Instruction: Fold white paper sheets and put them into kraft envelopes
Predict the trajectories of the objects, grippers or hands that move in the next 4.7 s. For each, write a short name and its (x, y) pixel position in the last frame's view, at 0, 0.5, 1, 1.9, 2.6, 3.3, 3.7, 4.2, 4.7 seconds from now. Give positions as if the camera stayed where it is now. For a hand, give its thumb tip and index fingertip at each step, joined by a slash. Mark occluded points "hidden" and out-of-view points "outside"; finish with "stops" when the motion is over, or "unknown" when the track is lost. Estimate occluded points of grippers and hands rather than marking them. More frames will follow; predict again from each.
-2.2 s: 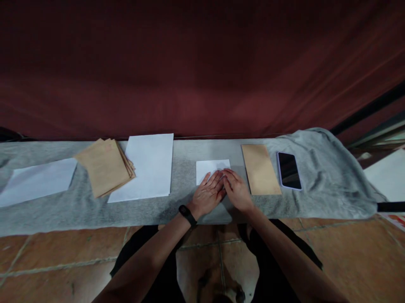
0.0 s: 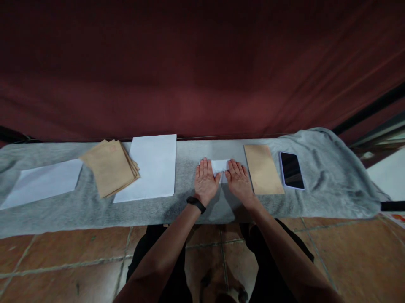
left hand: (220, 174)/(209, 160) (213, 175)/(209, 161) (215, 175)/(206, 163) (231, 192)/(225, 174) (219, 191)/(216, 175) (217, 187)/(208, 172) (235, 191)/(228, 174) (234, 179)/(228, 165) (222, 176)/(216, 163)
right hand: (227, 173)/(229, 162) (216, 178)/(215, 166) (222, 176)/(223, 164) (227, 175)/(229, 162) (224, 185)/(220, 172) (224, 193)/(227, 176) (230, 192)/(227, 176) (228, 194)/(226, 178) (229, 188)/(230, 174)

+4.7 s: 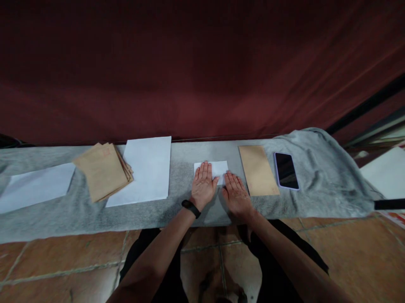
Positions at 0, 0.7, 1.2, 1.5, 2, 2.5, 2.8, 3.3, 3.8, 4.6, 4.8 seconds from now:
folded white paper: (211, 173) (211, 173) (209, 174) (210, 173) (221, 162) (215, 174) stops
left hand: (217, 178)/(210, 165) (210, 178)/(204, 166) (199, 171)/(195, 164) (201, 175)/(200, 167) (212, 176)/(211, 167) (202, 176)/(197, 158) (198, 176)/(201, 162) (223, 189)/(214, 173) (214, 188)/(213, 173) (212, 190)/(211, 174) (211, 186)/(207, 171)
right hand: (224, 190)/(225, 176) (220, 179)/(221, 166) (218, 177)/(223, 165) (209, 183)/(213, 168) (228, 164)/(221, 162) (231, 172)/(231, 165) (231, 178)/(230, 169) (230, 178)/(228, 170) (218, 177)/(215, 171) (214, 181)/(216, 168) (216, 181)/(221, 167)

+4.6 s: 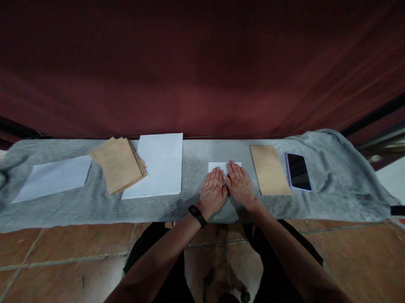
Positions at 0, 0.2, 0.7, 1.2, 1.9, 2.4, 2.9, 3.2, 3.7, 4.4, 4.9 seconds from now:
kraft envelope: (116, 165) (116, 165) (116, 165) (116, 165) (116, 165) (116, 165) (116, 165) (116, 165) (116, 165) (108, 167) (188, 159)
left hand: (223, 187)/(223, 172) (222, 183)/(218, 169) (226, 181)/(216, 166) (222, 181)/(217, 167) (234, 198)/(235, 182) (227, 192)/(228, 178) (220, 178)/(214, 164) (219, 176)/(215, 163) (195, 167)/(188, 154) (115, 177)/(93, 176) (198, 176)/(191, 173)
right hand: (226, 179)/(227, 166) (227, 179)/(232, 165) (232, 180)/(238, 166) (236, 181)/(240, 168) (236, 181)/(239, 168) (227, 184)/(227, 170) (230, 179)/(234, 166) (233, 177)/(236, 164) (225, 180)/(224, 168) (225, 181)/(224, 168) (221, 175)/(216, 168)

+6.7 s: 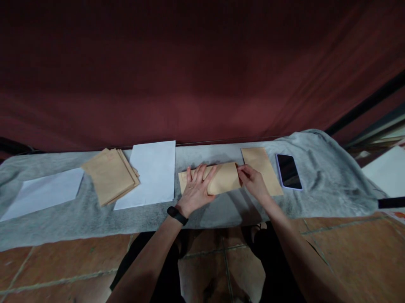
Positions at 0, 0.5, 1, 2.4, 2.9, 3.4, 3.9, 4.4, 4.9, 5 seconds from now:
folded white paper: (217, 177) (217, 177) (217, 177) (214, 179) (235, 159) (224, 171) (223, 174) hidden hidden hidden
kraft envelope: (211, 179) (220, 193) (210, 188) (178, 176) (181, 178) (181, 178) (195, 177) (200, 178) (205, 179) (209, 171)
left hand: (215, 195)/(214, 168) (216, 208)/(228, 184) (213, 200)/(223, 179) (184, 186)/(182, 160) (187, 190)/(184, 162) (189, 190)/(186, 161) (203, 192)/(201, 162) unknown

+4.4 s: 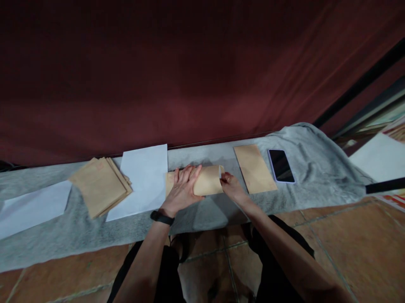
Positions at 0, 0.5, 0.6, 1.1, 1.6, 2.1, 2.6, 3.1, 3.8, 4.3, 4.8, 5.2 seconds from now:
kraft envelope: (194, 180) (199, 181) (202, 172) (210, 163) (207, 173) stops

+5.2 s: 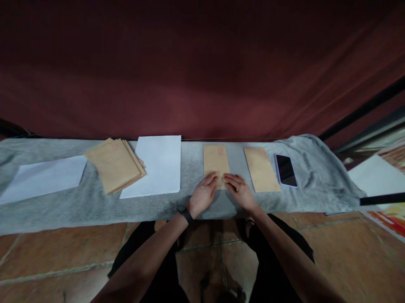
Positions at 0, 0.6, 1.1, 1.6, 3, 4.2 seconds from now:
left hand: (215, 188)/(221, 180) (212, 189)/(217, 174) (214, 191)/(224, 182) (228, 207)/(225, 186) (225, 164)/(226, 156) (226, 160)/(225, 152)
right hand: (227, 185)/(222, 180) (220, 188)/(217, 177) (228, 185)/(225, 173) (228, 185)/(225, 173) (219, 187)/(220, 178) (219, 187)/(224, 175)

